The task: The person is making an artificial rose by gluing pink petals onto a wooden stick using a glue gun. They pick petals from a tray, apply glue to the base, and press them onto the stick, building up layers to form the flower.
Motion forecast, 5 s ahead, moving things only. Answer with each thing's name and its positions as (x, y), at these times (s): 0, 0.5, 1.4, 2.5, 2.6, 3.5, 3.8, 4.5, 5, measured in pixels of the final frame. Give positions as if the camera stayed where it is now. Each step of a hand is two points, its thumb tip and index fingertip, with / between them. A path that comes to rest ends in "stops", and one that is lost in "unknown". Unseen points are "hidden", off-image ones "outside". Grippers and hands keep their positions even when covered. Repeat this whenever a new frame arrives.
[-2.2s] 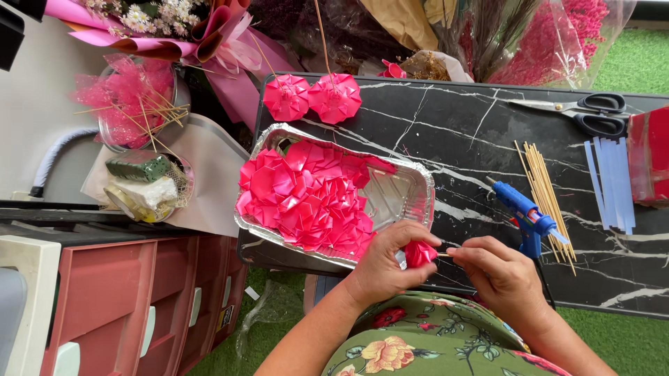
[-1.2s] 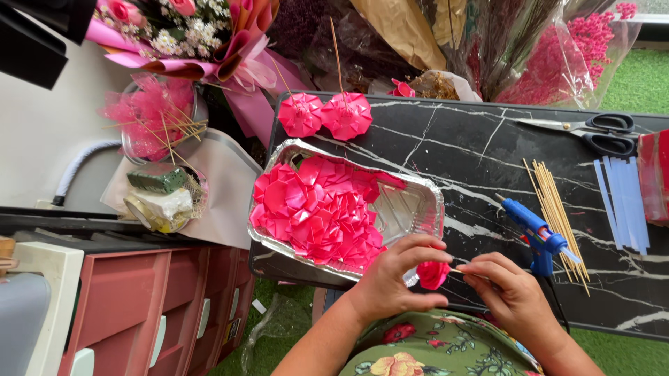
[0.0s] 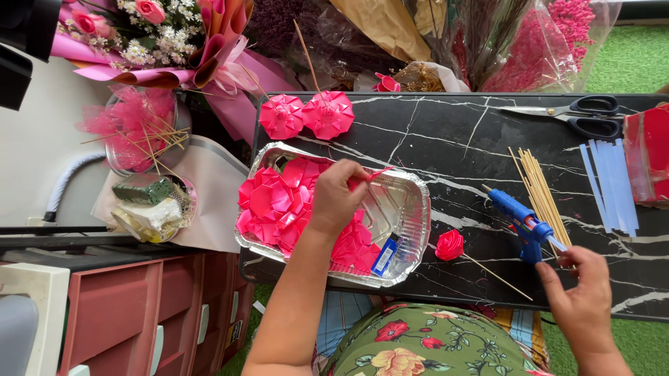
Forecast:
pink ribbon rose on wooden stick: (450, 245) (450, 245) (450, 245) (450, 245) (450, 245) (450, 246) (456, 279) stops
blue hot glue gun: (521, 218) (527, 224) (486, 253) (495, 231) (504, 220) (512, 214) stops
pink ribbon petal: (376, 174) (397, 212) (418, 224) (421, 234) (419, 230) (390, 226) (411, 248) (443, 259) (443, 258)
left hand: (368, 181)/(369, 181) (396, 222)/(407, 201) (417, 239)/(420, 204) (420, 248)/(422, 210) (418, 245)/(418, 207) (392, 239)/(387, 205) (407, 266)/(414, 232) (434, 287)/(450, 242) (429, 289)/(450, 242)
right hand: (542, 269)/(562, 254) (522, 244)/(520, 236) (485, 276)/(480, 269) (492, 251)/(496, 247) (499, 237)/(512, 251) (475, 262)/(475, 254) (480, 279)/(472, 274) (467, 290)/(460, 283) (465, 286)/(456, 279)

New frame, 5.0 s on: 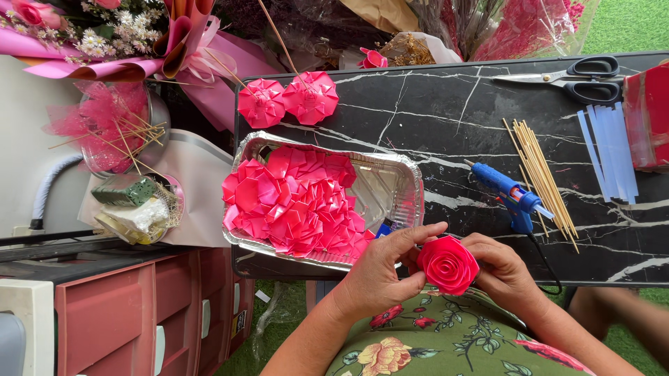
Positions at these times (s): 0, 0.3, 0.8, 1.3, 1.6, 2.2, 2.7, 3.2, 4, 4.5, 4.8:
pink ribbon rose on wooden stick: (450, 266) (445, 260) (440, 251) (431, 253) (425, 261) (415, 246) (410, 247) (407, 248) (417, 249) (423, 244) (420, 249)
left hand: (425, 275)/(444, 226) (425, 274)/(444, 225) (442, 274)/(434, 216) (431, 277)/(430, 212) (417, 280)/(432, 226) (426, 262)/(413, 211) (423, 262)/(424, 225) (423, 260)/(418, 219) (444, 287)/(418, 214) (431, 265)/(424, 218) (430, 295)/(425, 209)
right hand: (462, 268)/(452, 261) (458, 264)/(448, 255) (452, 266)/(446, 261) (452, 269)/(444, 263) (449, 273)/(442, 270) (460, 252)/(446, 245) (456, 259)/(441, 250) (455, 257)/(440, 250) (450, 258)/(442, 250) (454, 260)/(444, 253) (453, 262)/(444, 256)

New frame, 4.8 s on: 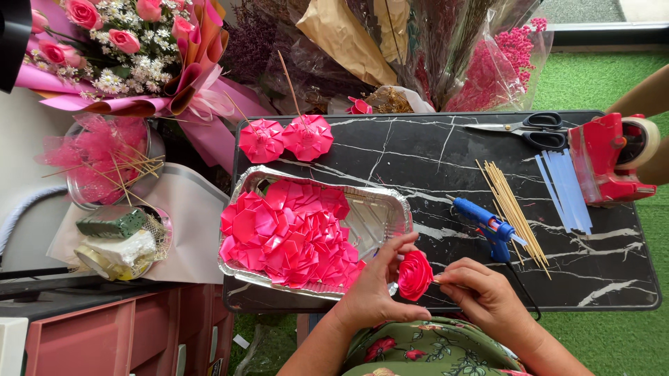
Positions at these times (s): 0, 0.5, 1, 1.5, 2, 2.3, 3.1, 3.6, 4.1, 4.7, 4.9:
pink ribbon rose on wooden stick: (415, 275) (410, 280) (410, 281) (424, 278) (441, 265) (450, 271) (440, 272) stops
blue hot glue gun: (486, 222) (486, 222) (486, 222) (486, 222) (486, 222) (486, 222) (486, 222) (485, 226) (487, 222) (491, 237) (490, 239)
pink ribbon petal: hidden hidden hidden hidden hidden hidden hidden hidden (357, 234) (398, 225) (403, 227)
left hand: (427, 318)/(417, 238) (430, 314)/(430, 249) (424, 305)/(428, 283) (416, 321)/(404, 238) (340, 234)/(344, 216) (355, 255)/(360, 248) (340, 248)/(345, 237) (342, 251)/(346, 241) (359, 235)/(358, 231) (397, 234)/(402, 212) (402, 237)/(405, 216)
right hand: (443, 289)/(435, 283) (444, 287)/(435, 280) (444, 287)/(434, 284) (447, 289)/(441, 286) (478, 278)/(469, 271) (491, 287)/(480, 281) (502, 260)/(513, 232) (482, 254)/(493, 237) (476, 240)/(484, 229) (487, 256)/(476, 240) (486, 259)/(474, 247)

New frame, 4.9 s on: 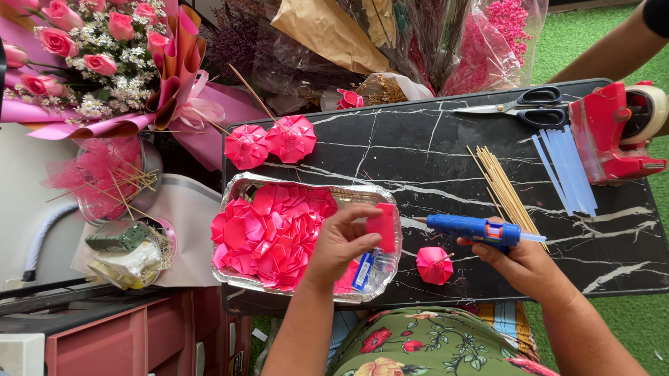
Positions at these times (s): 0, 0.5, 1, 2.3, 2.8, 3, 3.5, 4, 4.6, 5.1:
pink ribbon rose on wooden stick: (434, 265) (434, 265) (434, 265) (434, 265) (434, 265) (434, 265) (431, 266) (427, 279) stops
blue hot glue gun: (478, 231) (470, 227) (459, 241) (470, 225) (471, 213) (471, 217) stops
pink ribbon petal: (382, 227) (383, 220) (388, 225) (394, 236) (369, 237) (346, 240) (360, 259) (415, 276) (416, 276) hidden
left hand: (382, 236)/(383, 214) (383, 229)/(385, 208) (388, 233)/(393, 207) (395, 247)/(400, 220) (368, 236)/(371, 217) (341, 236)/(346, 224) (358, 259)/(359, 251) (411, 294)/(416, 293) (417, 300)/(420, 299) (414, 298)/(420, 298)
right hand: (478, 250)/(465, 238) (472, 246)/(459, 242) (461, 256)/(452, 253) (469, 239)/(464, 236) (470, 226)/(473, 216) (475, 236)/(491, 206) (436, 267)/(430, 259) (451, 279)/(444, 269) stops

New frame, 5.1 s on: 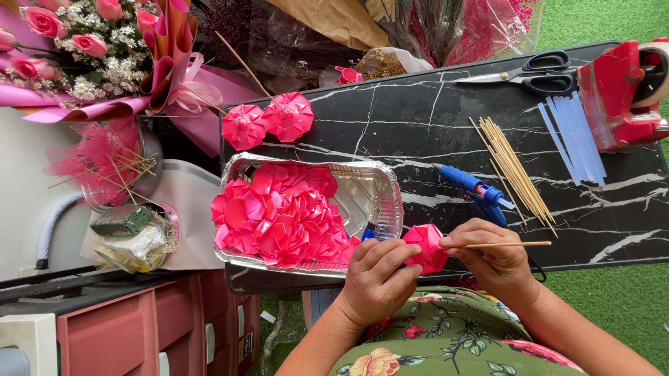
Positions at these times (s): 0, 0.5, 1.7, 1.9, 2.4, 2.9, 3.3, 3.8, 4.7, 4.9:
pink ribbon rose on wooden stick: (426, 249) (426, 250) (422, 265) (424, 246) (421, 245) (418, 257) (422, 266) (421, 273) (426, 242) (426, 242)
left hand: (413, 269)/(420, 269) (418, 279)/(422, 273) (422, 251)/(415, 254) (412, 256)/(407, 237) (428, 270)/(423, 254) (432, 296)/(411, 254) (434, 300)/(421, 258) (439, 292)/(433, 270) (281, 240)/(269, 244) (276, 238)/(272, 238)
right hand: (449, 251)/(443, 242) (451, 254)/(442, 247) (441, 296)/(430, 286) (454, 265)/(443, 259) (454, 263)/(450, 256) (453, 281)/(446, 278) (448, 296)/(440, 291) (435, 306)/(429, 299) (444, 255)/(449, 227) (474, 254)/(483, 227)

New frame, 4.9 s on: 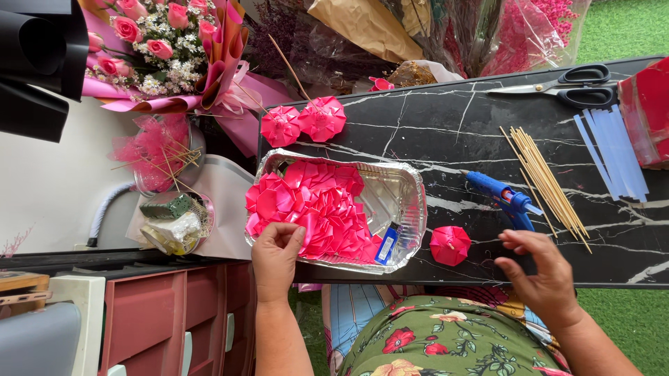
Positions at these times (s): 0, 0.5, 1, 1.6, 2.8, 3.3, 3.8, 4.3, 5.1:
blue hot glue gun: (503, 196) (502, 198) (493, 221) (485, 222) (497, 199) stops
pink ribbon petal: (301, 228) (396, 245) (416, 205) (421, 200) (424, 210) (363, 212) (368, 225) (423, 235) (445, 246)
left hand: (304, 230)/(300, 229) (381, 249)/(400, 231) (411, 217)/(416, 192) (415, 214)/(423, 187) (421, 224)/(422, 193) (360, 214)/(363, 202) (366, 228)/(370, 213) (419, 244)/(422, 242) (441, 264)/(448, 268)
right hand: (500, 262)/(510, 234) (496, 217)/(514, 201) (497, 240)/(485, 228) (490, 241)/(482, 233) (502, 221)/(506, 219) (507, 220)/(536, 187) (452, 246)/(449, 239) (466, 253)/(461, 251) (478, 253)/(469, 251)

